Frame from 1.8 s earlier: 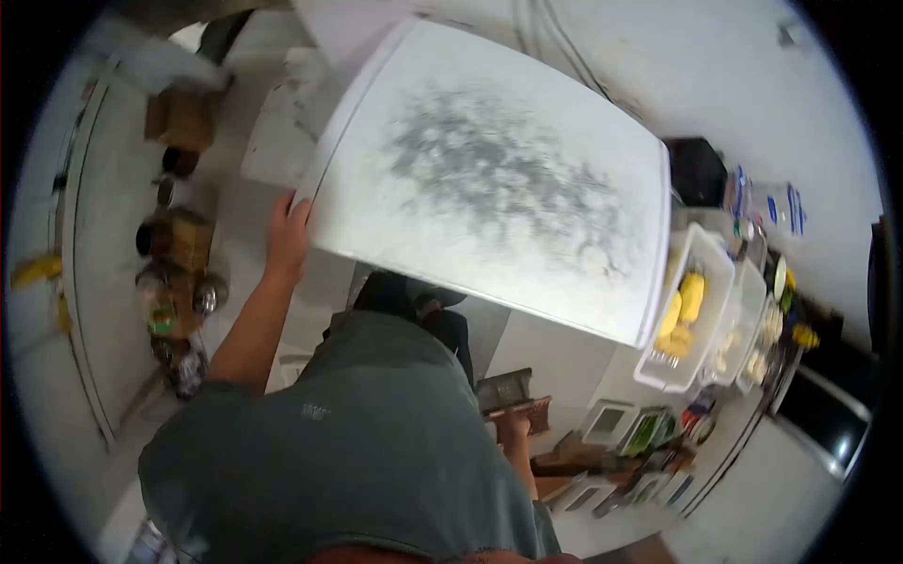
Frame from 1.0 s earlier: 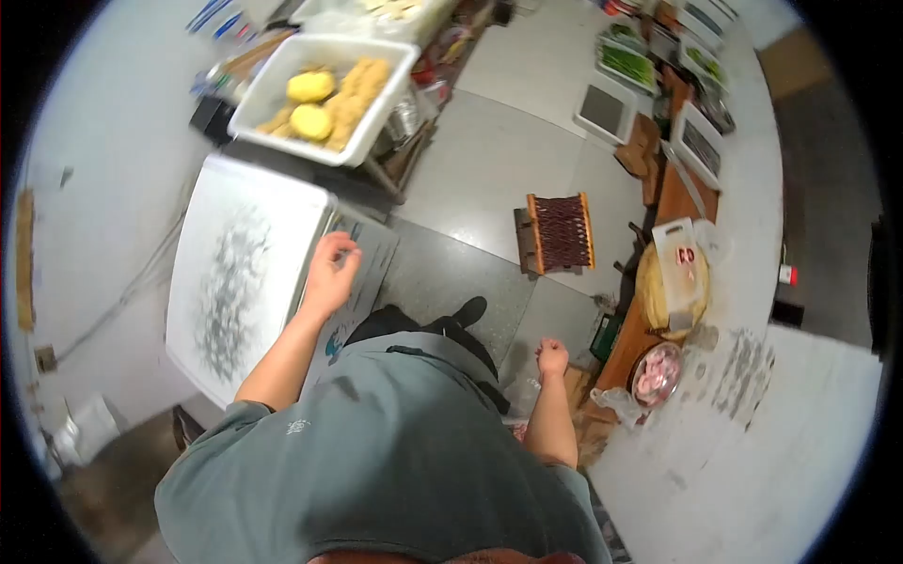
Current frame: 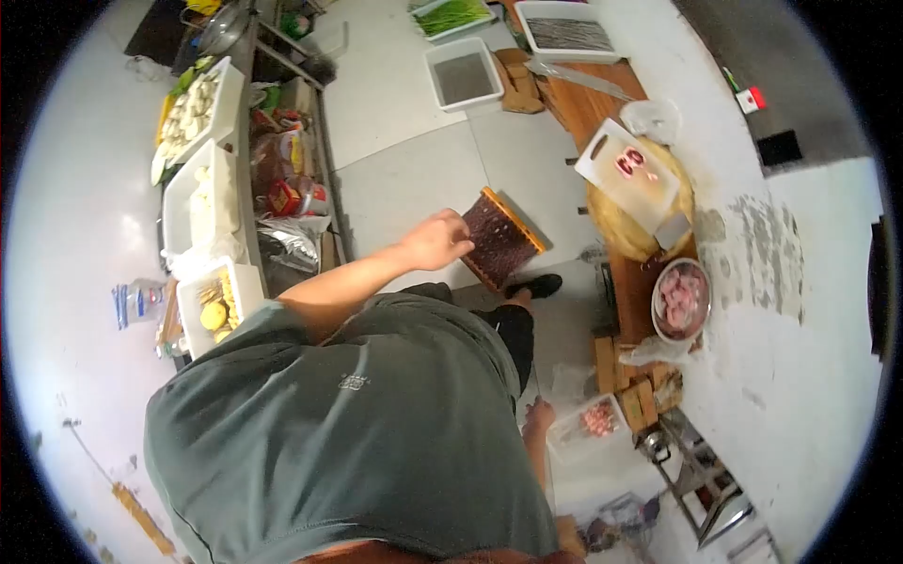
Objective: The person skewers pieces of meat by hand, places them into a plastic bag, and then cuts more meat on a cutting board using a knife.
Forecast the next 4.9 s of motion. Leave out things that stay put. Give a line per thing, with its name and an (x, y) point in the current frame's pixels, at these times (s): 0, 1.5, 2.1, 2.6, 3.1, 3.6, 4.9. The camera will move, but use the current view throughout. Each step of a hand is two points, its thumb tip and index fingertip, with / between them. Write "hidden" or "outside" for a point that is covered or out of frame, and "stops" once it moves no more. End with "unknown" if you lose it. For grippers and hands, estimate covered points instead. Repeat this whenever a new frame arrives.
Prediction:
skewered meat slices: (629, 161) (629, 161) (629, 161) (629, 161) (629, 161) (628, 160) (661, 194)
left hand: (469, 248)/(463, 237) (583, 31)/(571, 33) (615, 118)/(618, 111) (621, 110)/(620, 102) (597, 115)/(596, 112) (592, 110)/(591, 109) (594, 153)/(587, 150)
right hand: (532, 396)/(532, 401) (620, 301)/(612, 312) (619, 208)/(622, 210) (622, 203)/(632, 203) (601, 209)/(614, 210) (588, 189)/(604, 194) (636, 214)/(632, 212)

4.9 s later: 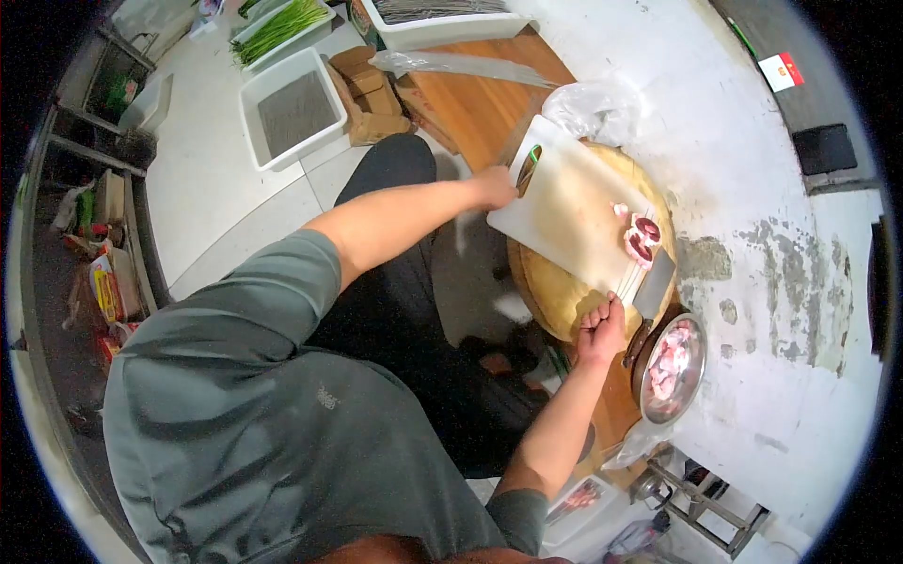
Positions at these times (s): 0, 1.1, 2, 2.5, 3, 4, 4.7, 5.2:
skewered meat slices: (642, 240) (646, 222) (642, 242) (642, 242) (653, 245) (668, 231) (665, 236) (668, 220)
white plastic bag: (593, 113) (593, 113) (593, 113) (593, 113) (593, 113) (590, 83) (568, 71) (587, 72)
left hand: (520, 194)/(503, 188) (554, 201)/(548, 197) (528, 170)/(521, 171) (530, 179)/(522, 177) (529, 165)/(521, 164) (566, 78)/(552, 34) (535, 68)/(513, 58) (574, 42)/(567, 42)
right hand: (618, 298)/(610, 295) (610, 303)/(607, 303) (613, 296)/(605, 299) (616, 298)/(609, 299) (634, 301)/(630, 305) (655, 308)/(651, 300) (648, 316)/(643, 311) (659, 302)/(654, 299)

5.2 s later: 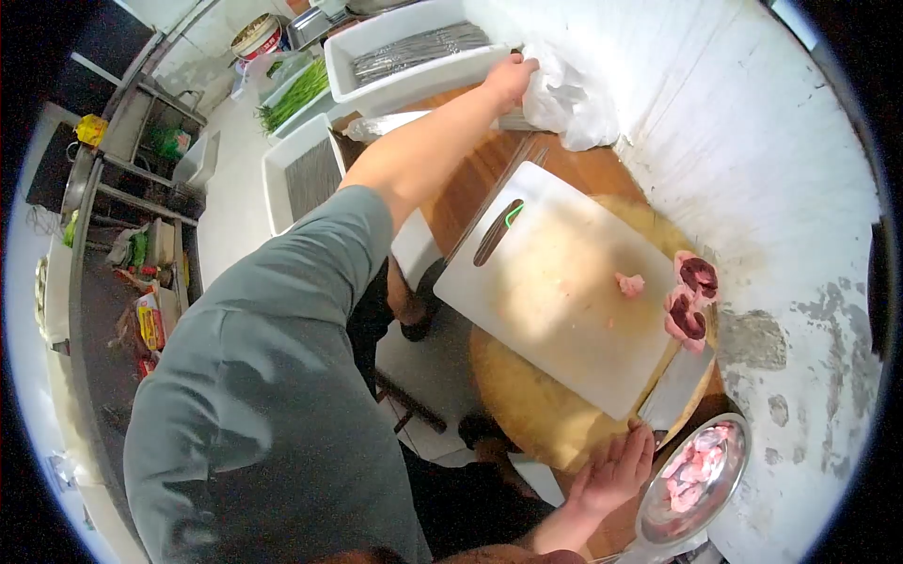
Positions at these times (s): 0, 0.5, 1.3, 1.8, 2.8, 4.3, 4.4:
skewered meat slices: (690, 299) (719, 333) (673, 467) (536, 400) (481, 409) (473, 407) (463, 410)
white plastic bag: (567, 99) (581, 124) (487, 399) (479, 318) (373, 407) (457, 392) (418, 402)
left hand: (540, 63)/(538, 65) outside/(535, 1) (472, 298)/(503, 294) (460, 253)/(454, 221) (402, 384)/(413, 385) (554, 434)/(596, 415) (506, 468)/(551, 449)
right hand: (643, 435)/(640, 427) (621, 482)/(609, 476) (560, 546)/(551, 538) (506, 508)/(497, 499) (465, 509)/(456, 505) (448, 489)/(441, 483) (451, 487)/(442, 481)

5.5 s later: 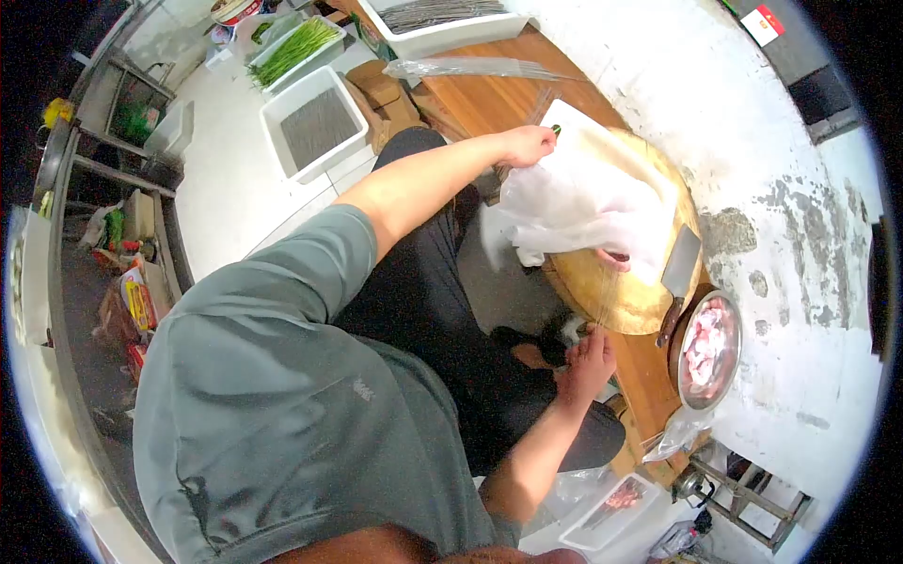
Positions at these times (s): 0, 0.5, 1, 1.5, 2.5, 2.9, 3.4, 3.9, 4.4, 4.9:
skewered meat slices: (614, 257) (607, 246) (599, 231) (599, 238) (612, 233) (626, 230) (751, 374) (680, 463) (672, 428) (661, 425)
white plastic bag: (578, 204) (560, 195) (572, 215) (576, 219) (590, 239) (584, 233) (712, 354) (671, 450) (654, 423) (653, 418)
left hand: (552, 149)/(549, 148) (565, 135)/(552, 117) (642, 198)/(645, 194) (649, 194)/(652, 190) (574, 208)/(574, 193) (526, 188)/(510, 175) (648, 317)/(644, 310) (666, 434)/(664, 428) (608, 281)/(605, 272) (578, 238)/(570, 236)
right hand: (596, 328)/(588, 330) (587, 312)/(580, 311) (575, 319)/(565, 319) (577, 336)/(564, 335) (577, 298)/(568, 302) (593, 295)/(584, 297) (679, 434)/(673, 430) (624, 491)/(617, 489) (616, 434)/(611, 429) (615, 433)/(609, 432)

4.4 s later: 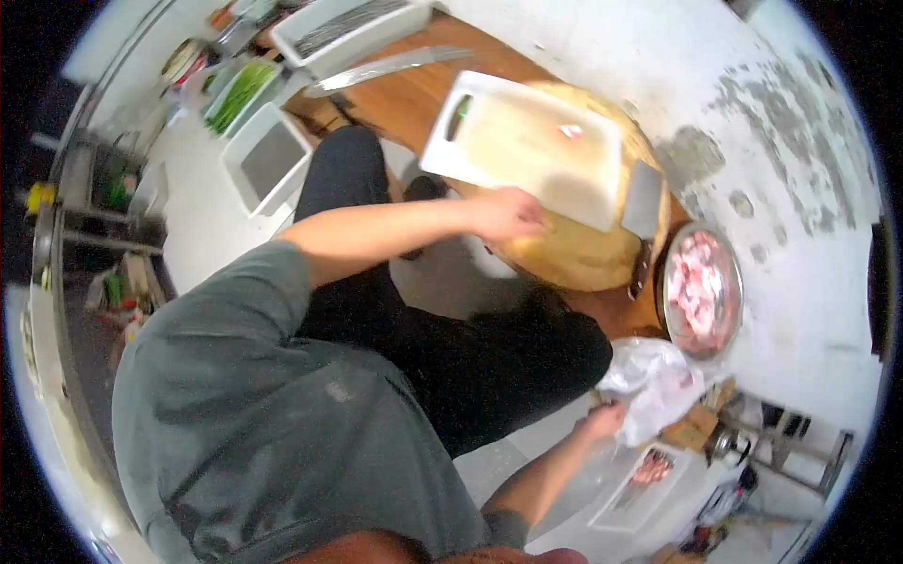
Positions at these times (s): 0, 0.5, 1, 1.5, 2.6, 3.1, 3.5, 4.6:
white plastic bag: (652, 385) (648, 380) (651, 365) stops
fatty piece of raw meat: hidden hidden hidden (692, 268) (531, 172) (529, 161) (529, 156) (524, 136)
left hand: (538, 233)/(537, 225) (490, 195)/(486, 196) (490, 137)/(484, 134) (506, 131)/(501, 128) (525, 158)/(528, 162) (533, 146)/(532, 153) (525, 141)/(529, 148) (519, 132)/(522, 131)
right hand: (616, 404)/(611, 400) (613, 404)/(606, 403) (663, 401)/(671, 410) (678, 294)/(688, 274) (555, 169)/(526, 162) (518, 165)/(534, 158) (528, 158)/(537, 150) (544, 160)/(543, 169)

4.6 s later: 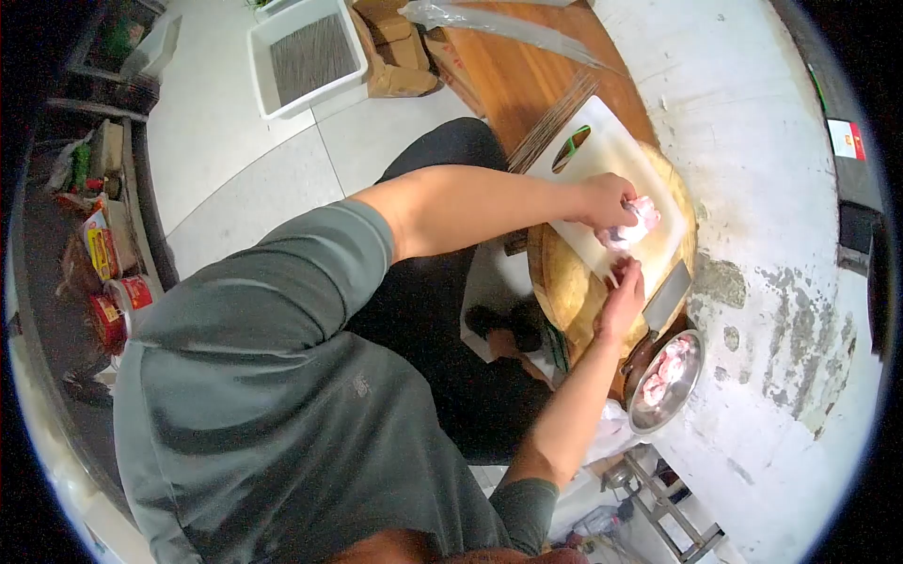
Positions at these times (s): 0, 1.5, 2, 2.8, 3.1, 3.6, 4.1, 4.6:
cleaver with wooden handle: (665, 303) (638, 261) (627, 257) (634, 207) (661, 252) (643, 297) (645, 283) (644, 280)
fatty piece of raw meat: (629, 224) (620, 230) (619, 229) (615, 222) (619, 214) (603, 202) (583, 220) (595, 211)
left hand: (630, 223)/(628, 213) (606, 237)/(621, 232) (612, 235)/(621, 229) (612, 228)/(619, 221) (618, 216)/(628, 206) (604, 208)/(621, 188) (575, 227)/(597, 219) (593, 220)/(601, 208)
right hand: (636, 263)/(623, 257) (624, 309)/(632, 304) (615, 302)/(618, 307) (623, 250)/(622, 256) (650, 284)/(646, 290) (630, 329)/(619, 332) (630, 319)/(623, 324) (630, 317)/(620, 324)

